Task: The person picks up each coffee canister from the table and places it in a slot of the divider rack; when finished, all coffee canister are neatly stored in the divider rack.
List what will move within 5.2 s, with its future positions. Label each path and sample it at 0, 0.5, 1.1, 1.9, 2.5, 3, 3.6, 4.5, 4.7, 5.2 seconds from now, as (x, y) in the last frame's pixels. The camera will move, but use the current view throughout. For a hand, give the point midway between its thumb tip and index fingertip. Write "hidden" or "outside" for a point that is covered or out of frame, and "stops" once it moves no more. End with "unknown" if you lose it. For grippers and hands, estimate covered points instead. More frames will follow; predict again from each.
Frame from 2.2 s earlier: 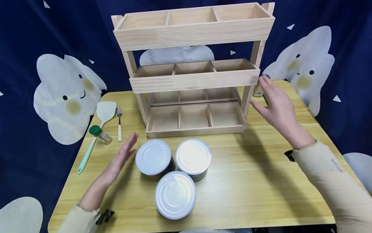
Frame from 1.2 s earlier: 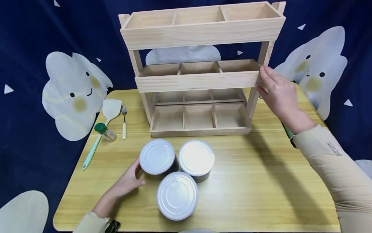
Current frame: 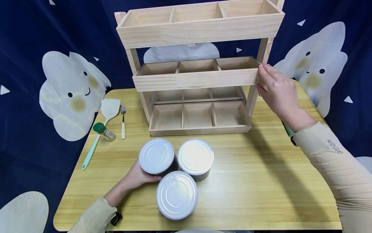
brown coffee canister: (158, 159) (158, 157) (151, 128) (159, 111) (164, 108) (167, 108) stops
left hand: (157, 162) (157, 161) (152, 129) (159, 109) (163, 105) (166, 107) (166, 111) (168, 149) (178, 152) (190, 156)

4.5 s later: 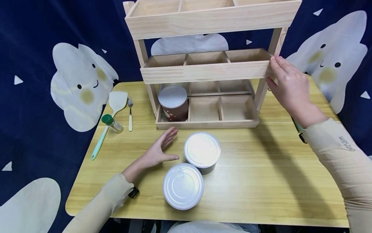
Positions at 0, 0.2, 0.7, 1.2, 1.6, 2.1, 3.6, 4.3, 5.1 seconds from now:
blue coffee canister: (202, 153) (202, 153) (204, 153) (209, 152) (210, 152) (205, 130) (210, 99) (212, 101) (209, 102)
left hand: (174, 142) (184, 146) (197, 150) (205, 155) (206, 155) (202, 133) (208, 97) (208, 101) (199, 110)

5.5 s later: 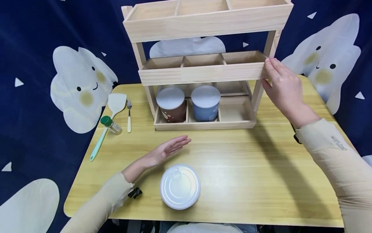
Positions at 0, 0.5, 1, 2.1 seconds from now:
coffee canister with silver pull-tab lid: (180, 187) (180, 187) (180, 186) (193, 169)
left hand: (177, 143) (170, 173) (177, 188) (190, 173)

